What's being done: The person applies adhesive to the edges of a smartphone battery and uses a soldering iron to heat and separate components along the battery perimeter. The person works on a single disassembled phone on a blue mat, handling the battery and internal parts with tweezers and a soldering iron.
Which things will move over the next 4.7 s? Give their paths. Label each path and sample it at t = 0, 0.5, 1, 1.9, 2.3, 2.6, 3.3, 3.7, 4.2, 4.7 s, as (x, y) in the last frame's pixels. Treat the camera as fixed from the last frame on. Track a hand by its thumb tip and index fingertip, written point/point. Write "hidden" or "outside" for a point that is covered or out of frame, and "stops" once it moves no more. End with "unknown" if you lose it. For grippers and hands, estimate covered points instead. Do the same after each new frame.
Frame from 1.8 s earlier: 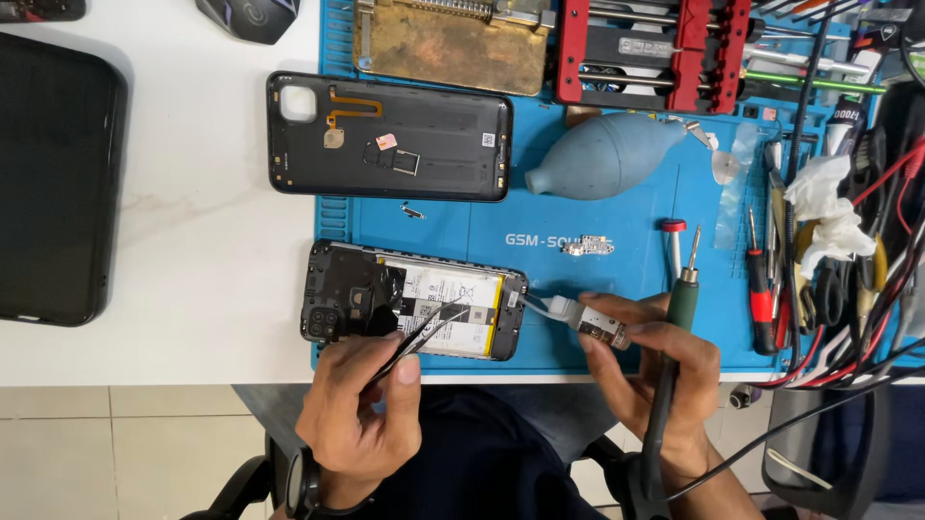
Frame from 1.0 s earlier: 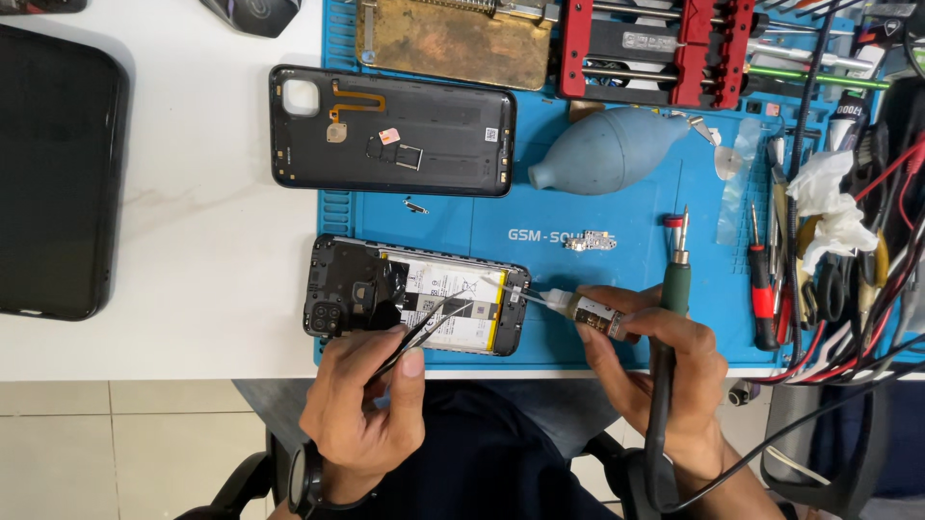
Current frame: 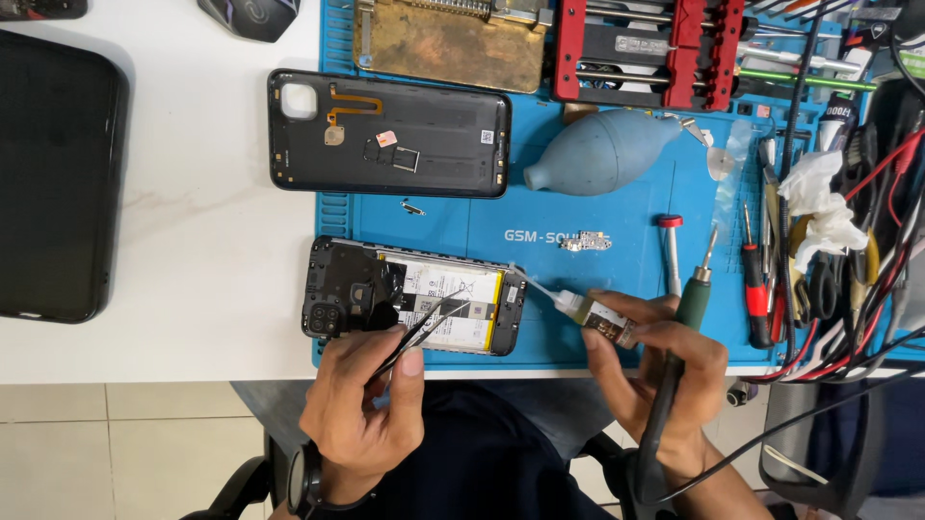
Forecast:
green-handled soldering iron: (689, 311) (674, 301) (665, 297) (708, 314) (662, 338) (656, 333) (648, 329) stops
small needle-tip squeeze bottle: (600, 319) (590, 315) (587, 313) (618, 335) (583, 351) (581, 349) stops
right hand: (590, 342)/(647, 339) (579, 342)/(631, 327) (576, 338)/(621, 326) (612, 349)/(663, 346) (576, 373)/(621, 361) (570, 372)/(613, 356) (568, 374)/(603, 354) stops

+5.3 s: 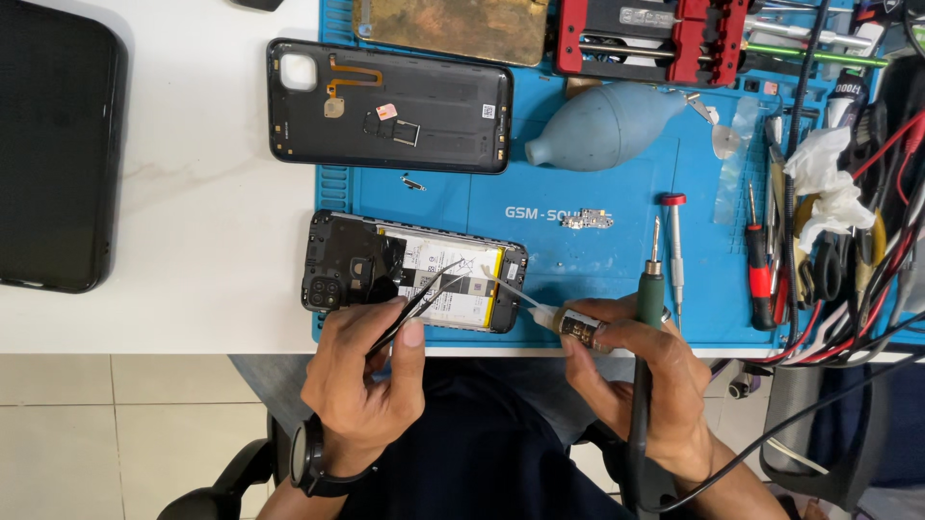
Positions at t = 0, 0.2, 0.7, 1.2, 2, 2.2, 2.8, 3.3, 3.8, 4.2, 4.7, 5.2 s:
curved metal tweezers: (409, 308) (408, 308) (409, 307) (412, 310) (412, 312) (415, 307) (411, 304) (412, 305) (422, 317) (452, 363) (481, 354) (480, 354)
green-handled soldering iron: (649, 305) (648, 306) (811, 278) (830, 258) outside (714, 315) (687, 237) (696, 231) (845, 384) (617, 386) (612, 363) (603, 338)
small needle-tip squeeze bottle: (575, 324) (576, 325) (740, 313) (740, 220) (728, 190) stops
left hand: (414, 325)/(397, 308) (414, 326)/(400, 308) (414, 325)/(398, 305) (414, 330)/(402, 306) (415, 326)/(406, 307) (418, 327)/(406, 307) (416, 324)/(400, 308) (414, 326)/(400, 308) (425, 335)/(416, 315) (456, 369)/(444, 362) (485, 367)/(481, 359) (483, 369)/(477, 358)
right hand: (568, 350)/(601, 337) (570, 350)/(603, 339) (727, 332)/(780, 306) (737, 239)/(810, 233) outside (686, 313)/(741, 279) (665, 216)/(678, 202) (678, 214)/(684, 200) (878, 392)/(840, 357) (596, 382)/(600, 354) (582, 348)/(581, 334) (572, 329)/(568, 313)

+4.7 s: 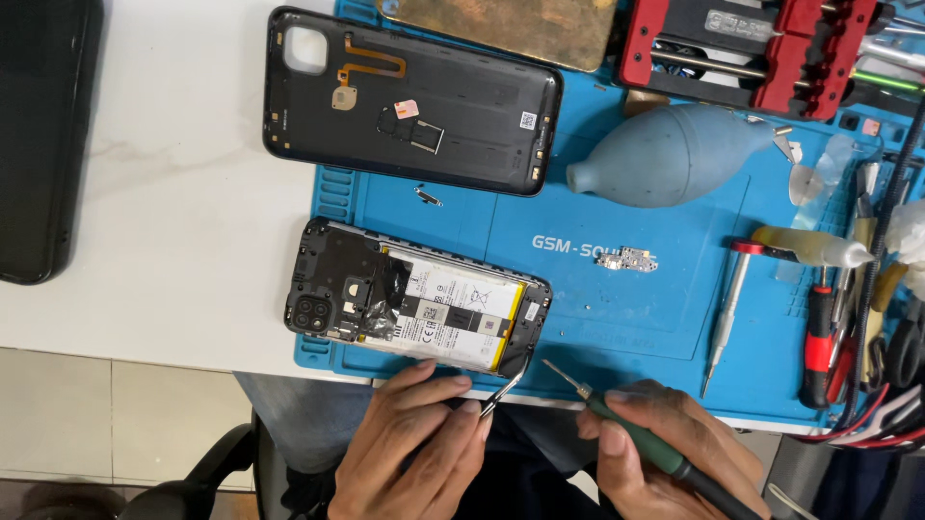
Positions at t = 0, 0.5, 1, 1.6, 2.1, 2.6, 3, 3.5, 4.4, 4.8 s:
green-handled soldering iron: (642, 441) (634, 411) (630, 407) (626, 407) (627, 411) (626, 411) (627, 414) (627, 422) (647, 417) (639, 413)
right hand: (607, 418)/(607, 396) (599, 393)/(594, 370) (593, 393)/(590, 368) (594, 392)/(591, 367) (594, 398)/(590, 372) (591, 398)/(589, 374) (592, 400)/(590, 376) (592, 409)/(600, 378) (615, 387)/(614, 374) (605, 379)/(608, 375)

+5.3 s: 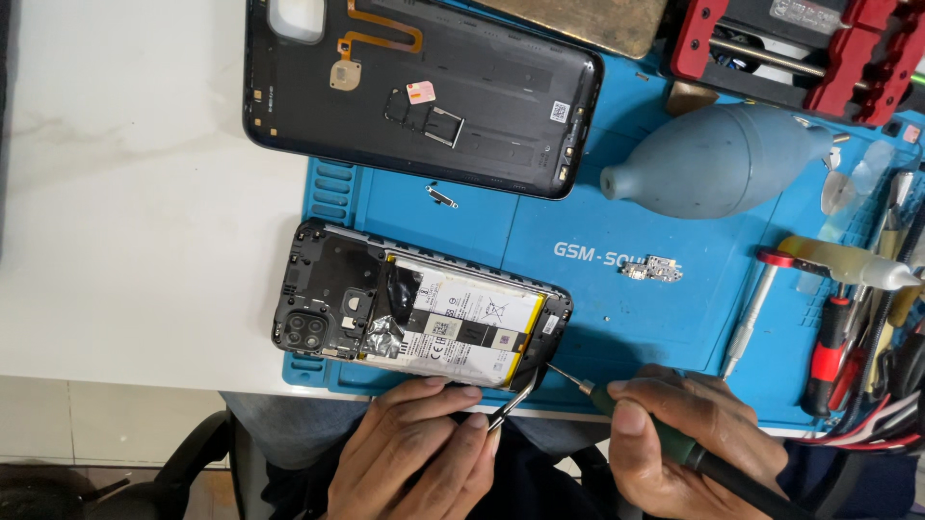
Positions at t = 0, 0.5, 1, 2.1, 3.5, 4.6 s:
curved metal tweezers: (496, 419) (495, 418) (497, 418) (497, 418) (535, 398) (528, 379)
green-handled soldering iron: (659, 433) (672, 436) (664, 432) (660, 428) (702, 381) (692, 374)
left hand: (499, 439)/(490, 425) (497, 437)/(490, 425) (496, 438)/(492, 427) (495, 438)/(491, 426) (536, 408)/(517, 408) (527, 389)/(519, 385)
right hand: (626, 397)/(622, 389) (641, 405)/(636, 390) (631, 402)/(634, 387) (631, 399)/(629, 384) (683, 354)/(668, 334) (670, 350)/(654, 333)

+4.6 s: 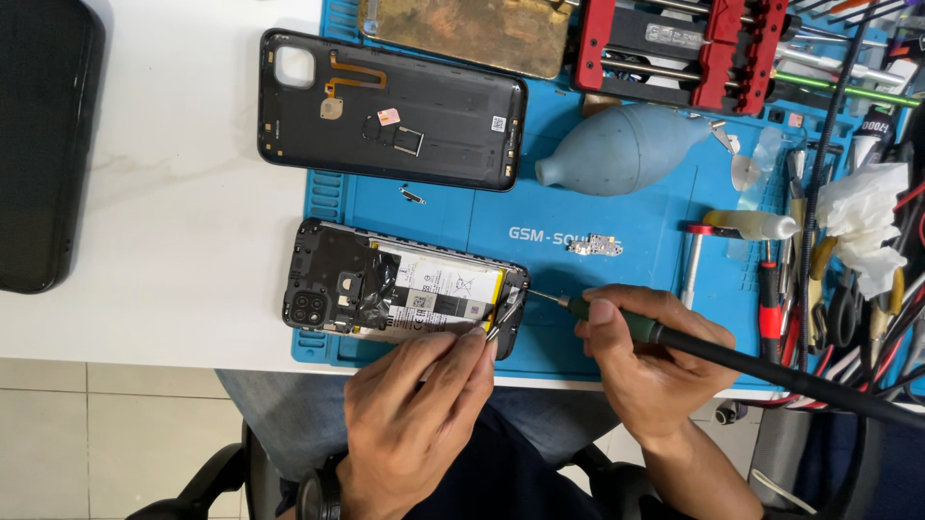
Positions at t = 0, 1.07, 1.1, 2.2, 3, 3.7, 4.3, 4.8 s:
curved metal tweezers: (488, 335) (482, 333) (482, 333) (482, 334) (481, 333) (482, 335) (529, 299) (548, 318)
green-handled soldering iron: (624, 321) (621, 306) (619, 305) (615, 301) (619, 265) (614, 265) (763, 392) (752, 379)
left hand: (490, 345)/(480, 338) (482, 346)/(471, 337) (482, 346)/(471, 337) (483, 348)/(471, 339) (481, 348)/(469, 338) (484, 349)/(469, 339) (509, 291)/(526, 288) (539, 329)/(546, 320)
right hand: (601, 299)/(595, 294) (592, 283)/(581, 282) (591, 282)/(581, 282) (590, 279)/(580, 280) (585, 262)/(582, 257) (580, 264)/(576, 260) (768, 390)/(754, 367) (756, 377)/(741, 354)

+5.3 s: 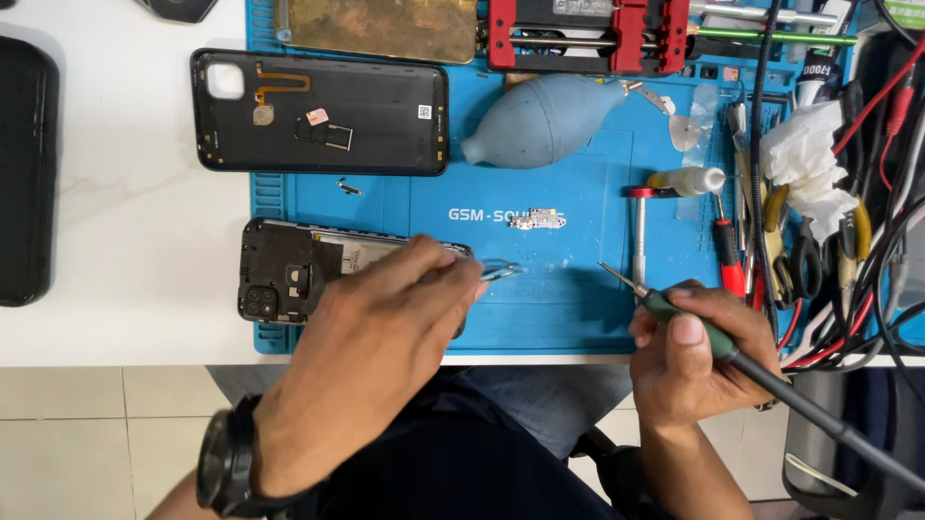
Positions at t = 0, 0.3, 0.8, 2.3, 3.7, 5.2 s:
curved metal tweezers: (480, 276) (481, 240) (477, 234) (464, 241) (314, 296) (403, 279)
green-handled soldering iron: (691, 325) (689, 318) (689, 319) (687, 315) (535, 273) (630, 313)
left hand: (474, 294)/(468, 286) (474, 234)/(476, 238) (473, 224)/(476, 229) (460, 237)/(454, 245) (292, 311)/(299, 294) (380, 291)/(398, 280)
right hand: (688, 321)/(678, 303) (686, 315)/(679, 296) (685, 314)/(678, 298) (682, 310)/(675, 294) (483, 280)/(500, 271) (618, 360)/(626, 295)

